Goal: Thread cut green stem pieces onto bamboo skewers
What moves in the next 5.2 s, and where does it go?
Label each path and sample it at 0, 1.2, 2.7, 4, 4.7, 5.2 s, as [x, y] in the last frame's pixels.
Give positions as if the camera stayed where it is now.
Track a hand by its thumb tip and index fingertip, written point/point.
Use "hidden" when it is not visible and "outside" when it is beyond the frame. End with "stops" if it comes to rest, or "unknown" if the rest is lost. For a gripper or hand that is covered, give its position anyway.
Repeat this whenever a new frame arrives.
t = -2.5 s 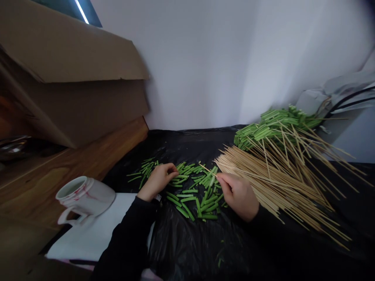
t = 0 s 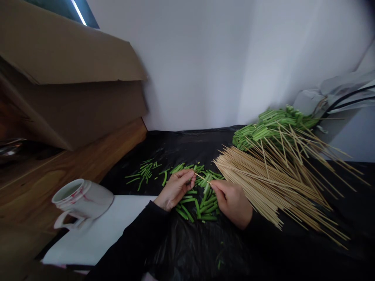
cut green stem piece: [193, 175] [201, 180] hidden hidden hidden hidden
cut green stem piece: hidden hidden hidden [181, 167] [190, 170] [190, 170]
left hand: [195, 172]/[195, 175] [202, 178]/[201, 178] [174, 179]/[173, 177] [181, 174]/[183, 173] [190, 173]/[192, 172] [190, 173]/[193, 173]
right hand: [215, 185]/[210, 191] [212, 184]/[207, 191] [217, 181]/[213, 183] [217, 182]/[211, 181] [217, 185]/[208, 182] [217, 186]/[208, 182]

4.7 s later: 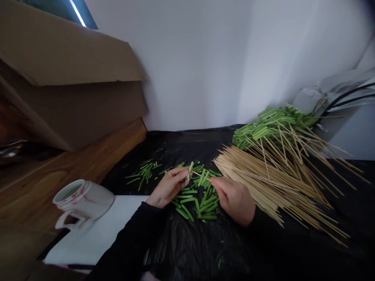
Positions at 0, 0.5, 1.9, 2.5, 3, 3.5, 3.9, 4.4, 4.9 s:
cut green stem piece: [190, 170] [190, 170] [198, 177] hidden hidden hidden hidden hidden hidden
left hand: [190, 172]/[192, 171] [190, 173]/[193, 172] [200, 180]/[199, 178] [201, 180]/[198, 184] [202, 181]/[199, 185] [200, 178]/[198, 179] [201, 179]/[200, 181] [201, 179]/[200, 181] [205, 182]/[203, 180]
right hand: [217, 185]/[208, 182] [217, 185]/[208, 182] [212, 185]/[206, 189] [210, 188]/[205, 193] stops

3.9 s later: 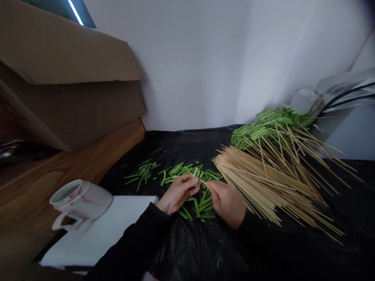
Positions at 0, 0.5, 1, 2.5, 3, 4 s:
bamboo skewer with green stem pieces: [203, 182] [203, 182] [202, 180] [210, 171] [208, 174] [205, 176]
left hand: [200, 179]/[199, 181] [200, 179]/[199, 181] [204, 182]/[202, 180] [179, 165]/[179, 163] [177, 171]/[178, 172] [181, 168]/[182, 166]
right hand: [211, 187]/[207, 193] [210, 186]/[206, 193] [209, 186]/[205, 191] [220, 177]/[215, 180] [217, 179]/[213, 182] [216, 181]/[210, 183]

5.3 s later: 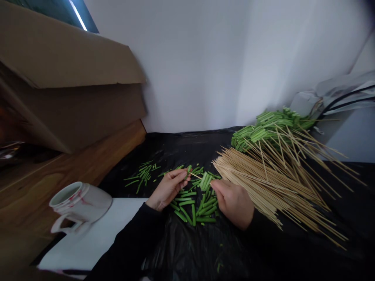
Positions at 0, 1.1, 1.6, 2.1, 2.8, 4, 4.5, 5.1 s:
bamboo skewer with green stem pieces: [205, 180] [204, 183] [204, 183] [208, 175] [215, 167] [205, 180] stops
cut green stem piece: hidden hidden hidden hidden [181, 168] [187, 171] stops
left hand: [188, 174]/[191, 171] [191, 175]/[190, 175] [194, 178]/[193, 178] [189, 173]/[191, 170] [179, 172]/[183, 170] [187, 173]/[188, 169] stops
right hand: [216, 187]/[212, 191] [215, 190]/[209, 195] [214, 190]/[209, 196] [219, 182]/[214, 186] [225, 175]/[221, 177] [216, 185]/[211, 188] [216, 187]/[210, 190] [216, 188]/[210, 191]

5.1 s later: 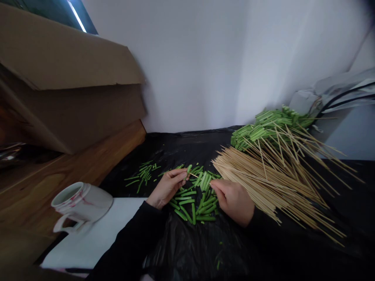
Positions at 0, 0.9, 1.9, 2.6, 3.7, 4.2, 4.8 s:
left hand: [188, 174]/[189, 171] [190, 176]/[190, 176] [168, 168]/[170, 166] [172, 170]/[172, 171] [185, 171]/[185, 166] [187, 172]/[189, 170] [187, 173]/[189, 170]

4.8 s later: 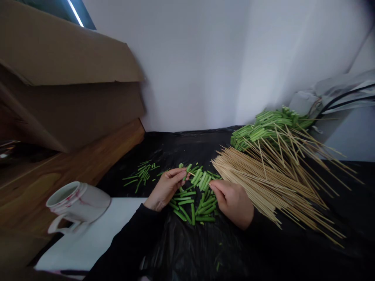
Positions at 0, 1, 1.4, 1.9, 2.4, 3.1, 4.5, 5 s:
cut green stem piece: [188, 170] [191, 173] [193, 178] hidden hidden hidden hidden hidden
cut green stem piece: hidden hidden hidden hidden [172, 186] [181, 189] [186, 171] [189, 172]
left hand: [187, 173]/[188, 170] [189, 176]/[189, 174] [192, 179]/[191, 177] [177, 166]/[179, 165] [173, 184]/[172, 183] [181, 200]/[182, 196] [186, 177]/[187, 171] [186, 175]/[186, 172]
right hand: [214, 187]/[208, 189] [213, 188]/[208, 194] [213, 190]/[207, 194] [218, 182]/[213, 183] [219, 182]/[212, 182] [217, 183]/[211, 184] [213, 187]/[207, 191] [212, 188]/[208, 194]

